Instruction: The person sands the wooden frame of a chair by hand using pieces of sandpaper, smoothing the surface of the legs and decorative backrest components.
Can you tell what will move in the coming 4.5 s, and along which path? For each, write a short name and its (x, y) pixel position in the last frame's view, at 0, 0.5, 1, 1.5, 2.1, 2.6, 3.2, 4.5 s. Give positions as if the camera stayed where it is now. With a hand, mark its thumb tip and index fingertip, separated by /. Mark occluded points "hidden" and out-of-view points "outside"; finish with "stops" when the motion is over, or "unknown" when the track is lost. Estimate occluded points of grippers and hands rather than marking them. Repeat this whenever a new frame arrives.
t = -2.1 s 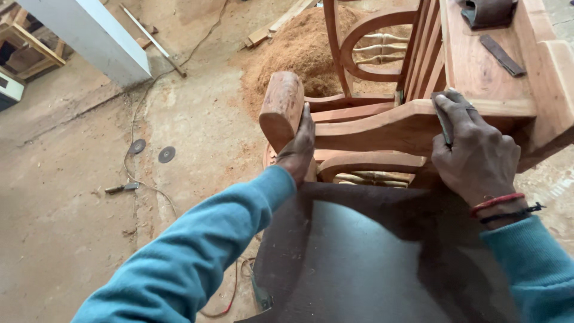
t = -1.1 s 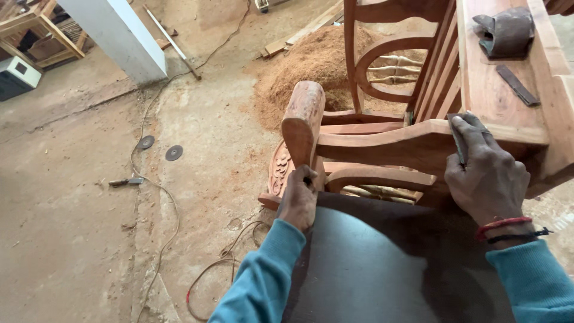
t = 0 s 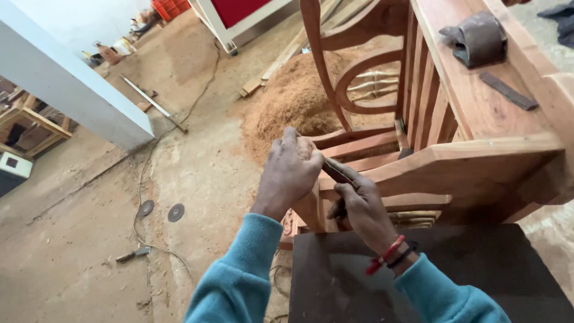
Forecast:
folded sandpaper piece: (337, 173) (352, 170) (360, 177) (361, 176) (318, 177) (315, 183) (310, 165) (312, 165)
left hand: (317, 152)/(307, 149) (311, 182)/(302, 178) (309, 178)/(301, 164) (318, 183)/(309, 174) (307, 135)/(310, 124) (304, 121)/(307, 111) (287, 121)/(291, 112) (294, 118)/(291, 109)
right hand: (338, 181)/(329, 158) (357, 181)/(346, 157) (362, 187)/(351, 164) (366, 187)/(354, 166) (321, 180)/(306, 163) (315, 190)/(303, 169) (318, 172)/(299, 154) (318, 176)/(301, 159)

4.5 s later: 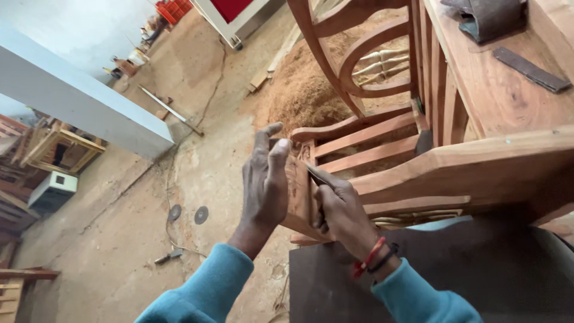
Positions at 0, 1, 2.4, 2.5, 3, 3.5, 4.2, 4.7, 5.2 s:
folded sandpaper piece: (317, 176) (317, 182) (324, 191) (319, 169) (308, 171) (315, 173) (298, 153) (291, 145) (321, 161)
left hand: (281, 139)/(279, 124) (286, 143)/(281, 128) (290, 142)/(283, 126) (293, 146)/(292, 137) (277, 144)/(277, 129) (278, 137)/(279, 122) (274, 138)/(276, 124) (263, 137)/(270, 126) (270, 150)/(281, 148)
right hand: (324, 187)/(305, 170) (321, 191)/(311, 168) (329, 200)/(312, 168) (319, 179)/(301, 165) (313, 179)/(290, 154) (318, 171)/(297, 150) (315, 171)/(294, 145) (306, 159)/(288, 139) (333, 173)/(309, 147)

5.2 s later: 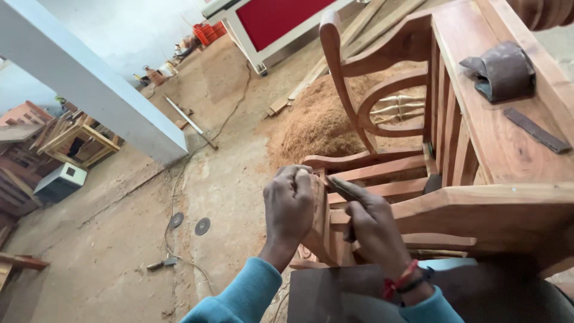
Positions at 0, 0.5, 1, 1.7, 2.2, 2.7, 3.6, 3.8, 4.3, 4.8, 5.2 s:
folded sandpaper piece: (342, 190) (334, 180) (308, 177) (294, 174) (296, 179) (294, 178) (300, 176) (293, 180) (297, 177) (302, 177) (304, 172)
left hand: (299, 173)/(307, 173) (292, 185)/(295, 174) (289, 180)/(289, 165) (286, 174)/(278, 156) (263, 177)/(287, 173) (267, 175)/(291, 168) (266, 176)/(290, 171) (267, 176)/(291, 171) (273, 176)/(279, 169) (270, 173)/(277, 165) (271, 172)/(276, 166)
right hand: (352, 203)/(332, 176) (345, 189)/(323, 163) (332, 191)/(306, 170) (309, 177)/(290, 176) (311, 171)/(292, 174) (316, 173)/(296, 178) (319, 171)/(299, 176) (309, 180)/(290, 179) (314, 183)/(283, 178) (325, 189)/(289, 175) (328, 182)/(296, 172)

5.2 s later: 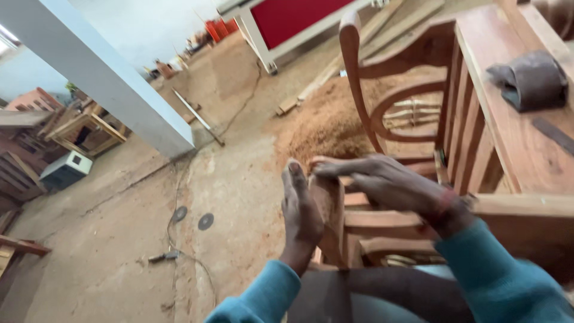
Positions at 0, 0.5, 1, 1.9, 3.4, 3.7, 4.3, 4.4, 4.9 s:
folded sandpaper piece: (326, 171) (340, 180) (326, 174) (333, 178) (341, 186) (340, 186) (335, 188) (332, 174) (338, 182)
left hand: (293, 169)/(294, 163) (296, 170)/(294, 165) (295, 171)/(301, 167) (314, 171)/(298, 152) (321, 169)/(300, 146) (322, 171)/(303, 150) (321, 167)/(300, 142) (319, 173)/(301, 154) (322, 170)/(302, 148)
right hand: (351, 183)/(318, 170) (346, 181)/(316, 161) (352, 195)/(322, 175) (354, 201)/(330, 176) (358, 201)/(335, 169) (355, 194)/(330, 163) (349, 197)/(322, 159) (350, 190)/(327, 165) (351, 191)/(329, 159)

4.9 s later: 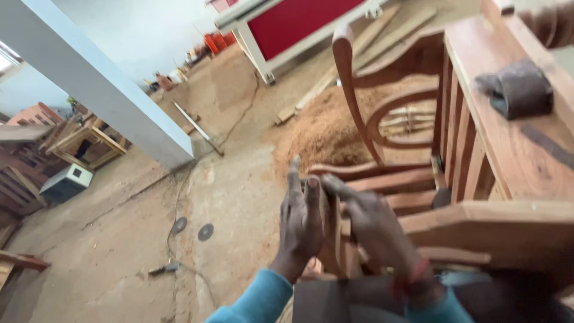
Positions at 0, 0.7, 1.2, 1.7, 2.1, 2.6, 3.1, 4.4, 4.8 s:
folded sandpaper piece: (330, 188) (321, 178) (330, 184) (323, 177) (323, 177) (332, 188) (334, 187) (335, 180) (340, 194)
left hand: (312, 178)/(293, 155) (311, 178)/(292, 154) (316, 183)/(297, 162) (308, 176)/(286, 154) (311, 180)/(292, 159) (321, 175)/(303, 162) (303, 166)/(314, 174) (314, 168)/(299, 169) (321, 183)/(310, 162)
right hand: (343, 197)/(320, 166) (336, 199)/(321, 183) (345, 193)/(323, 185) (328, 178)/(319, 177) (341, 194)/(313, 182) (344, 198)/(326, 172) (349, 205)/(326, 176) (351, 197)/(328, 173) (351, 208)/(329, 176)

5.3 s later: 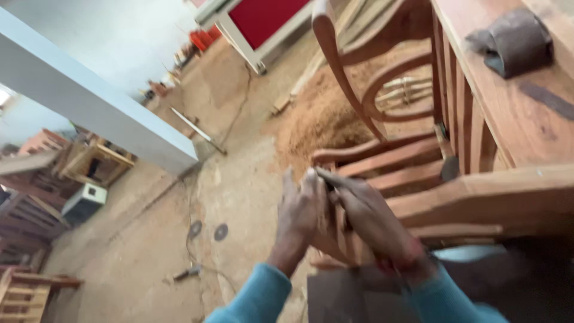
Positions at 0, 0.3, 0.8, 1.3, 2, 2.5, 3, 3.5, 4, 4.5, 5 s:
folded sandpaper piece: (326, 179) (325, 175) (329, 179) (337, 181) (337, 186) (342, 196) (333, 182) (346, 177) (334, 194) (324, 178) (307, 174)
left hand: (322, 180)/(308, 170) (306, 172)/(289, 166) (321, 175)/(308, 164) (319, 168)/(290, 163) (319, 172)/(289, 167) (313, 171)/(290, 170) (311, 170)/(290, 166) (313, 167)/(287, 165) (320, 190)/(309, 165) (300, 164)/(294, 157) (285, 167)/(299, 167)
right hand: (347, 197)/(324, 176) (346, 203)/(323, 173) (346, 191)/(325, 175) (349, 192)/(327, 173) (349, 202)/(327, 178) (348, 207)/(332, 176) (345, 206)/(328, 169) (358, 186)/(340, 163) (337, 195)/(330, 170) (329, 195)/(320, 173) (314, 187)/(308, 167)

